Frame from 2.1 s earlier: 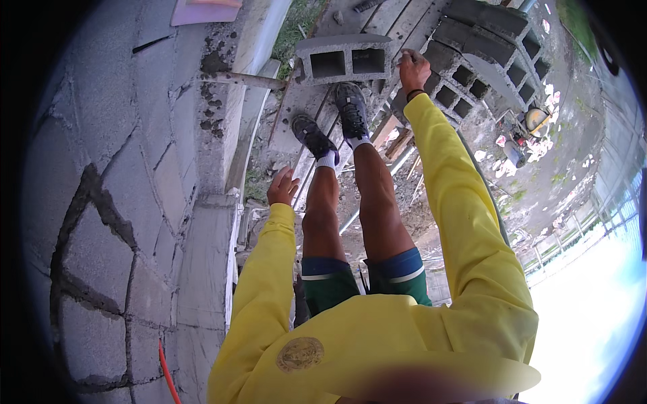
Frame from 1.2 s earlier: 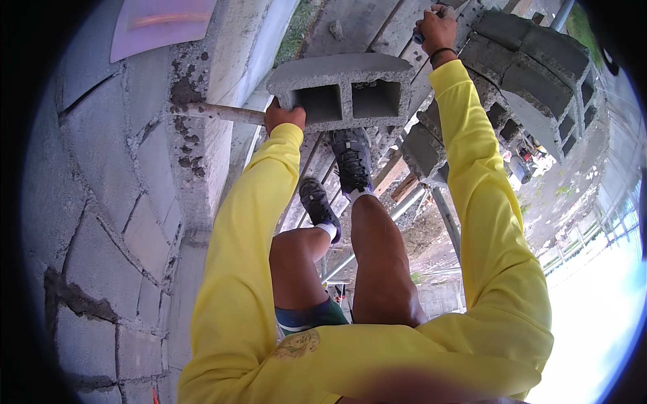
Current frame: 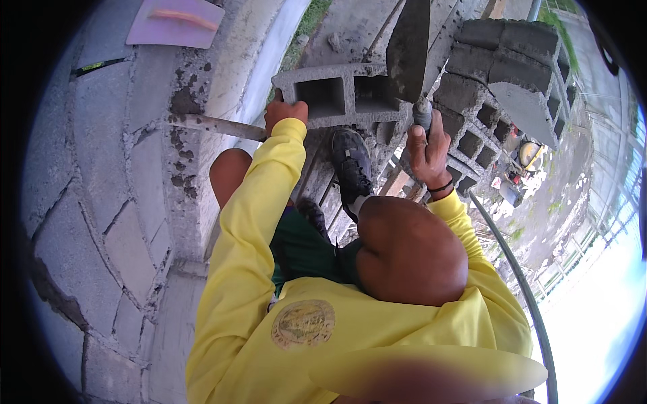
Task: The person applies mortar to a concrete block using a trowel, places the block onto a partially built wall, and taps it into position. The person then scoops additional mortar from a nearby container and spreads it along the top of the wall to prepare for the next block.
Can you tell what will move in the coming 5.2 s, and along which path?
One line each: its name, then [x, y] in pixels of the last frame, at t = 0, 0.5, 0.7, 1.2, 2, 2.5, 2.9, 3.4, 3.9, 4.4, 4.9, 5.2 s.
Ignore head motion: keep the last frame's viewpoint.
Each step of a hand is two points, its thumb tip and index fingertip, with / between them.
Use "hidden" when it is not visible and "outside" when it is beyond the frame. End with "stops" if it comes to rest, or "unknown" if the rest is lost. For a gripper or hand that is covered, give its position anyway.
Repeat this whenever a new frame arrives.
metal masonry trowel: [411, 69] [387, 62] [381, 67] [397, 72] [373, 68] [372, 71] [396, 61] [418, 64] [410, 70] [367, 77] [367, 74] [398, 62]
right hand: [408, 123]/[412, 109] [407, 121]/[413, 111] [406, 121]/[412, 120] [410, 123]/[411, 128] [396, 117]/[402, 117] [395, 119]/[402, 113] [402, 115]/[401, 116] [420, 115]/[414, 129] [412, 120]/[411, 130] [396, 124]/[409, 120] [395, 119]/[409, 116] [407, 114]/[407, 121]

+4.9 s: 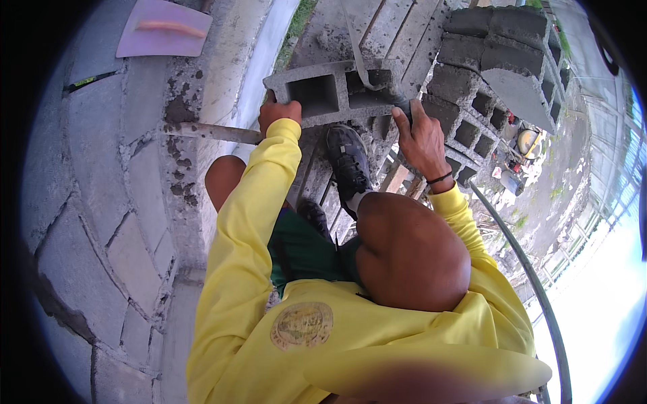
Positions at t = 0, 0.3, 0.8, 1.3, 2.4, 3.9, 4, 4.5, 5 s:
hollow concrete block: [335, 92] [334, 92] [335, 91] [335, 92] [334, 89] [334, 87] [326, 86] [323, 85] [337, 94]
metal masonry trowel: [362, 67] [394, 53] [363, 62] [386, 68] [372, 111] [416, 120] [389, 107] [412, 103] [433, 83]
left hand: [288, 108]/[269, 93] [288, 106]/[275, 102] [288, 106]/[271, 97] [290, 105]/[278, 105] [288, 105]/[271, 93] [285, 103]/[275, 104] [285, 101]/[272, 104] [285, 94]/[274, 97] [298, 121]/[293, 128]
right hand: [395, 112]/[409, 109] [406, 106]/[407, 114] [392, 111]/[399, 116] [410, 117]/[414, 123] [396, 160]/[402, 158] [403, 155]/[404, 157] [396, 157]/[401, 153] [385, 149]/[389, 149] [399, 135]/[405, 135]

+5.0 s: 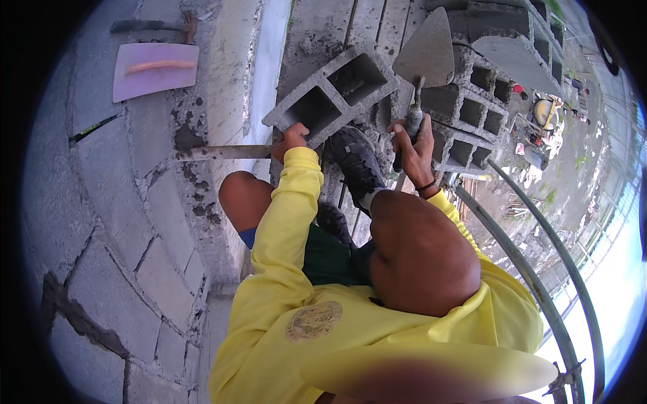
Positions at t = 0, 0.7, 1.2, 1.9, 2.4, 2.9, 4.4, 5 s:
hollow concrete block: [333, 96] [314, 58] [321, 58] stops
metal masonry trowel: [423, 66] [398, 13] [400, 42] [411, 47] [398, 42] [397, 49] [352, 71] [385, 59]
left hand: [299, 129]/[297, 137] [292, 97]/[290, 105] [297, 94]/[275, 101] stops
right hand: [399, 126]/[405, 124] [374, 46]/[373, 43] [386, 104]/[391, 88] [376, 100]/[393, 77] [376, 101]/[391, 82] [380, 105]/[391, 93] [359, 124]/[370, 110] [367, 118]/[377, 111]

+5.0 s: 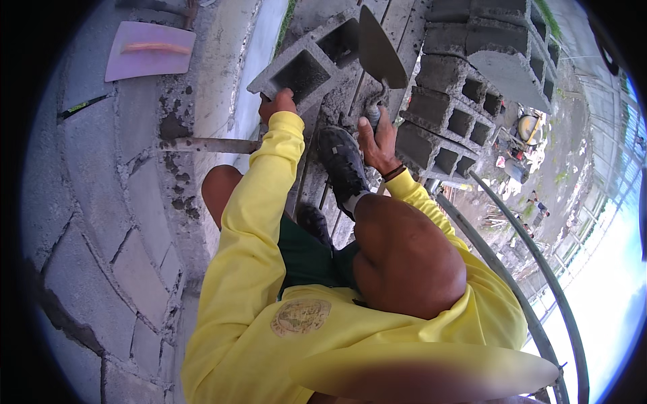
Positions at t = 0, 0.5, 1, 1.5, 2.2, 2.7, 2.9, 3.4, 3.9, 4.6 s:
metal masonry trowel: [382, 64] [378, 52] [377, 54] [376, 49] [394, 52] [370, 67] [374, 60] [367, 63] [358, 62] [377, 54]
right hand: [358, 120]/[368, 114] [367, 108]/[374, 107] [363, 111]/[372, 109] [366, 105]/[379, 98] [370, 102]/[380, 97] [353, 119]/[369, 106] [353, 122]/[368, 110] [351, 125]/[366, 112] [351, 125]/[367, 113] [368, 109]/[374, 102]

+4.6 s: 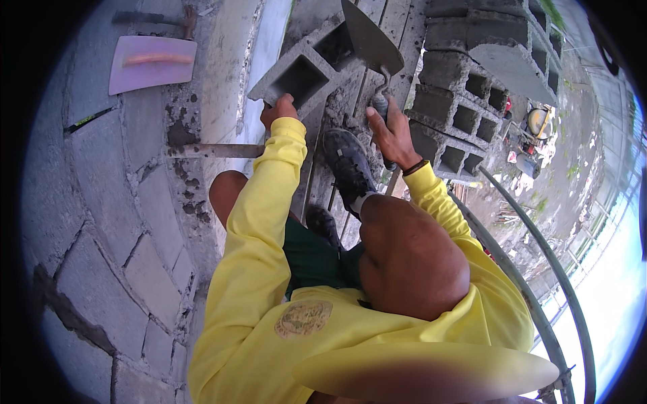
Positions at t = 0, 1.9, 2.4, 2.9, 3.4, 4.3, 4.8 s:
metal masonry trowel: [376, 54] [379, 55] [342, 70] [344, 70] [367, 64] [397, 59] [391, 59]
right hand: [369, 110]/[377, 102] [377, 99]/[377, 114] [352, 126]/[368, 115] [354, 127]/[368, 114] [363, 119]/[378, 105] [393, 98]/[381, 113] [392, 102]/[387, 118]

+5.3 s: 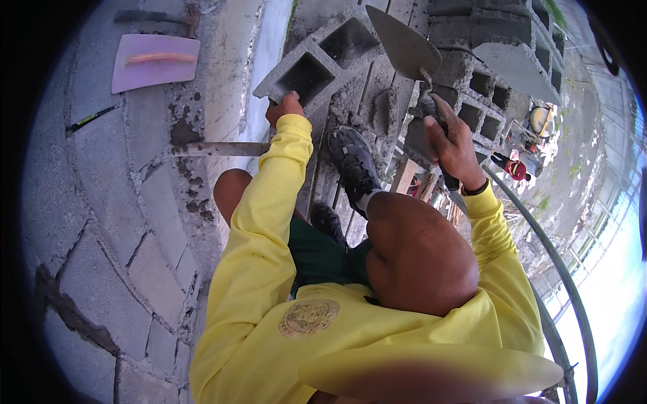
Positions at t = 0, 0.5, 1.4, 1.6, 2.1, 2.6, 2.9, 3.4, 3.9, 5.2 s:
metal masonry trowel: [413, 61] [397, 73] [392, 72] [389, 84] [379, 82] [372, 84] [370, 83] [372, 82] [409, 66] [397, 78]
right hand: [426, 120]/[429, 99] [418, 129]/[416, 111] [422, 120]/[416, 105] [420, 127]/[410, 113] [398, 142]/[402, 116] [390, 146]/[397, 121] [387, 146]/[395, 121] [386, 145]/[396, 118] [403, 129]/[415, 105] [417, 125]/[417, 110]

